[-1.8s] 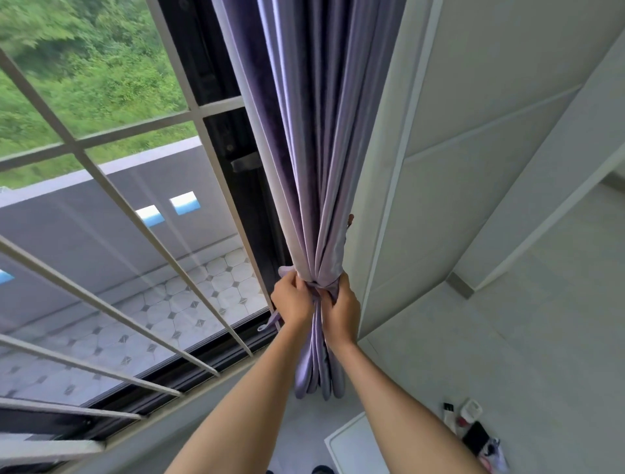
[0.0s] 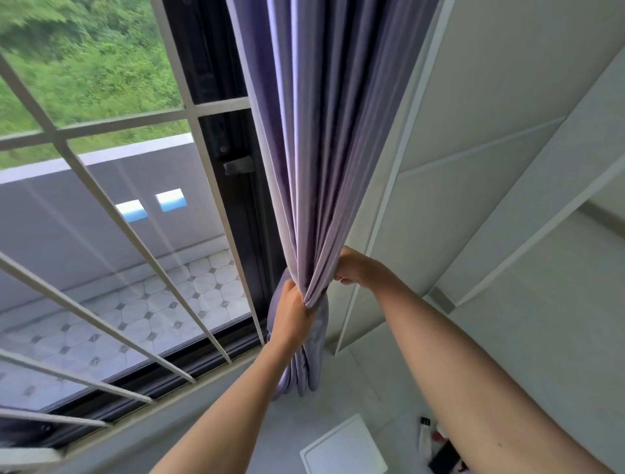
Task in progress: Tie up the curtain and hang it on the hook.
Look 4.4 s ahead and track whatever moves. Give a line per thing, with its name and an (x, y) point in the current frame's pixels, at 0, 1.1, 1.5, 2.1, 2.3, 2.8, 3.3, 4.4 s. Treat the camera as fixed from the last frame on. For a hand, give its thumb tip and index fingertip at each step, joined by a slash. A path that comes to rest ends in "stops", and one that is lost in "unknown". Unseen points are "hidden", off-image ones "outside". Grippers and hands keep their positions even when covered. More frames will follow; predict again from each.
purple curtain: (314, 195) (298, 185) (298, 191) (297, 189) (299, 186) (303, 190) (305, 200) (304, 203)
purple fabric tieback: (324, 291) (373, 285) (378, 295) (346, 304) (366, 303) (348, 323) (327, 306) (317, 314)
left hand: (320, 290)/(317, 277) (320, 290)/(315, 285) (318, 294)/(311, 285) (313, 299)/(305, 287) (315, 299)/(304, 284) (317, 298)/(309, 285) (314, 311)/(308, 308) (294, 332)/(297, 326)
right hand: (331, 269)/(323, 270) (379, 293)/(383, 285) (392, 311)/(396, 303) (332, 279)/(327, 267) (337, 270)/(341, 270) (339, 288)/(337, 275) (329, 320)/(334, 318) (309, 370)/(309, 354)

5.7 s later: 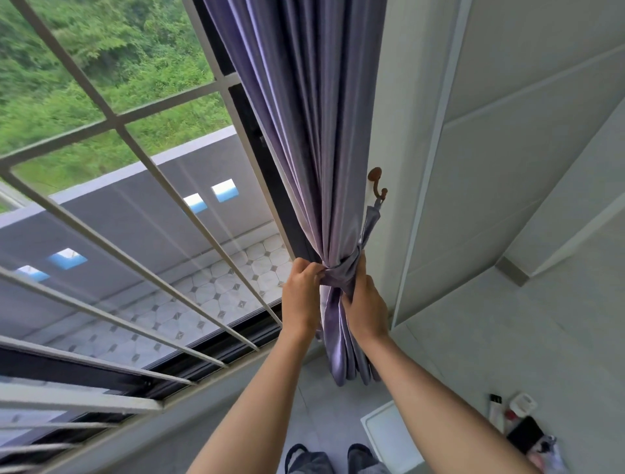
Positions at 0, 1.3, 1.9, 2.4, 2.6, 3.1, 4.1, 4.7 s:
purple curtain: (327, 171) (351, 181) (384, 143) (392, 147) (395, 146) (362, 168) (330, 132) (289, 120)
purple fabric tieback: (340, 274) (361, 281) (359, 274) (354, 281) (354, 283) (362, 278) (367, 267) (367, 231)
left hand: (323, 276)/(322, 269) (349, 270)/(346, 263) (373, 281)/(360, 252) (354, 278)/(359, 273) (350, 280)/(359, 273) (343, 280)/(359, 273) (385, 261)/(363, 250) (341, 246)/(328, 252)
right hand: (343, 286)/(365, 251) (358, 289)/(375, 255) (369, 299)/(361, 267) (380, 232)/(373, 234) (373, 245)/(366, 235) (374, 244)/(375, 247) (403, 212)/(402, 213) (394, 220)/(388, 225)

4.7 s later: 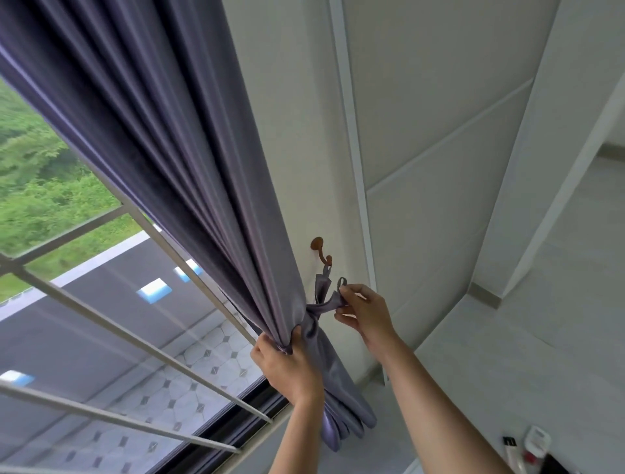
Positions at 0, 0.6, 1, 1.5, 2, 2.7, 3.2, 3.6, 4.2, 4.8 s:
purple curtain: (220, 215) (231, 214) (232, 213) (229, 208) (240, 220) (254, 238) (274, 250) (274, 241) (240, 202) (252, 186)
purple fabric tieback: (317, 307) (317, 283) (318, 282) (320, 287) (320, 312) (311, 351) stops
left hand: (295, 328)/(282, 337) (295, 323)/(273, 321) (297, 319)/(277, 318) (300, 321)/(282, 325) (306, 335)/(295, 346) (305, 376)/(295, 355) (311, 378)/(315, 389) (311, 373)/(317, 380) (271, 310)/(271, 307) (274, 300)/(273, 309)
right hand: (343, 289)/(339, 294) (333, 256)/(337, 252) (329, 255)/(330, 253) (332, 265)/(332, 261) (315, 370)/(323, 330) (340, 383)/(338, 374) (344, 371)/(345, 377) (339, 371)/(346, 380) (304, 308)/(307, 299) (314, 324)/(322, 318)

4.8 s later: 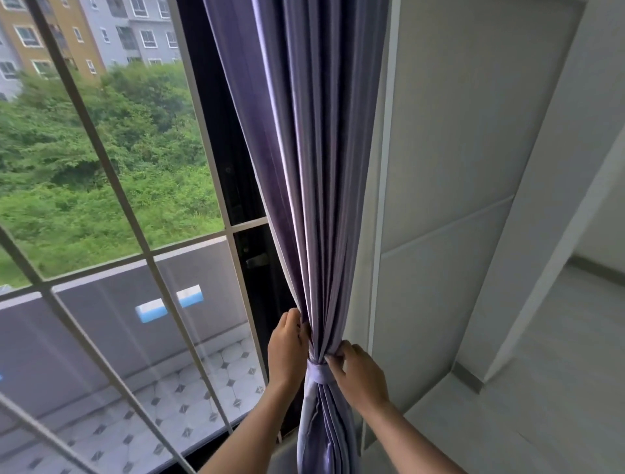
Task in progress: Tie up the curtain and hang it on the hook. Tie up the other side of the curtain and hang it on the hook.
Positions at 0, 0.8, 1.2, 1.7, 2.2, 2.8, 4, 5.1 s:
left hand: (302, 324)/(302, 330) (297, 354)/(300, 342) (217, 402)/(216, 377) unknown
right hand: (330, 350)/(335, 349) (323, 361)/(328, 371) (236, 421)/(254, 428) unknown

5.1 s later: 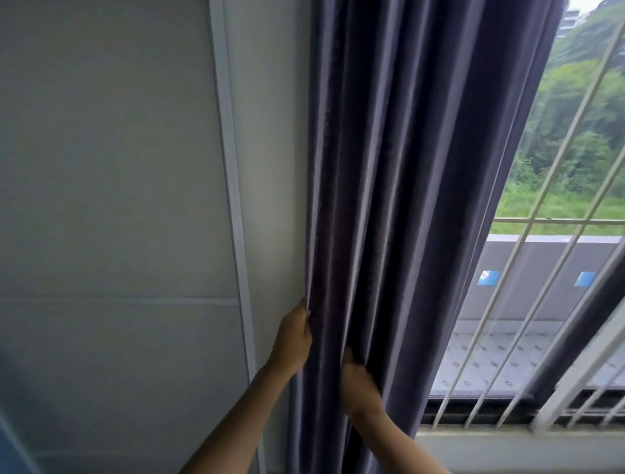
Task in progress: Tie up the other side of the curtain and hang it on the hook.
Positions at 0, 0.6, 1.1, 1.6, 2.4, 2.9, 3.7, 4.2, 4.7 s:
purple curtain: (391, 235) (397, 242) (394, 244) (395, 252) (398, 254) (398, 258) hidden hidden (408, 243)
left hand: (316, 310)/(324, 290) (335, 297)/(335, 279) (326, 285)/(325, 272) (319, 281)/(323, 274) (331, 283)/(338, 278) (332, 298)/(328, 275) unknown
right hand: (334, 377)/(341, 364) (328, 372)/(332, 342) (332, 344)/(329, 321) (365, 269)/(361, 245) (324, 345)/(323, 336) (331, 370)/(328, 363) unknown

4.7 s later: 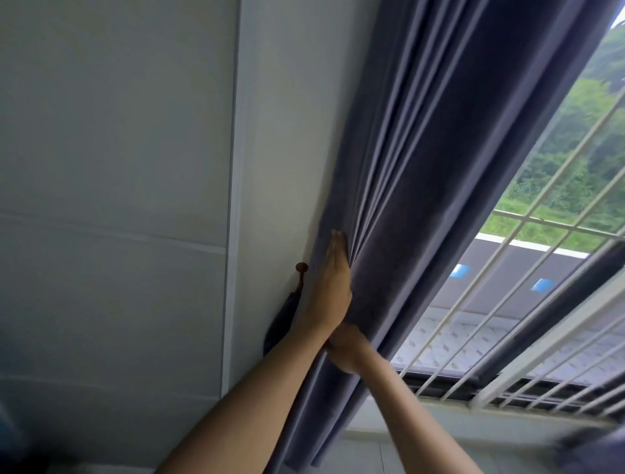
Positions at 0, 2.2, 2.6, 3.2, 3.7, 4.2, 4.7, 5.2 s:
purple curtain: (405, 220) (399, 223) (392, 223) (365, 213) (383, 214) (398, 224) (387, 224) (382, 224)
left hand: (340, 276)/(336, 234) (343, 277)/(338, 234) (342, 275)/(336, 232) (347, 272)/(346, 255) (369, 275)/(360, 239) (382, 284)/(378, 247) (382, 278)/(374, 254) (382, 270)/(375, 265)
right hand: (330, 334)/(324, 336) (399, 260)/(400, 234) (441, 249)/(438, 225) (332, 315)/(323, 314) (335, 330)/(337, 335) (364, 313)/(364, 305) (371, 315)/(365, 300) (380, 323)/(372, 300)

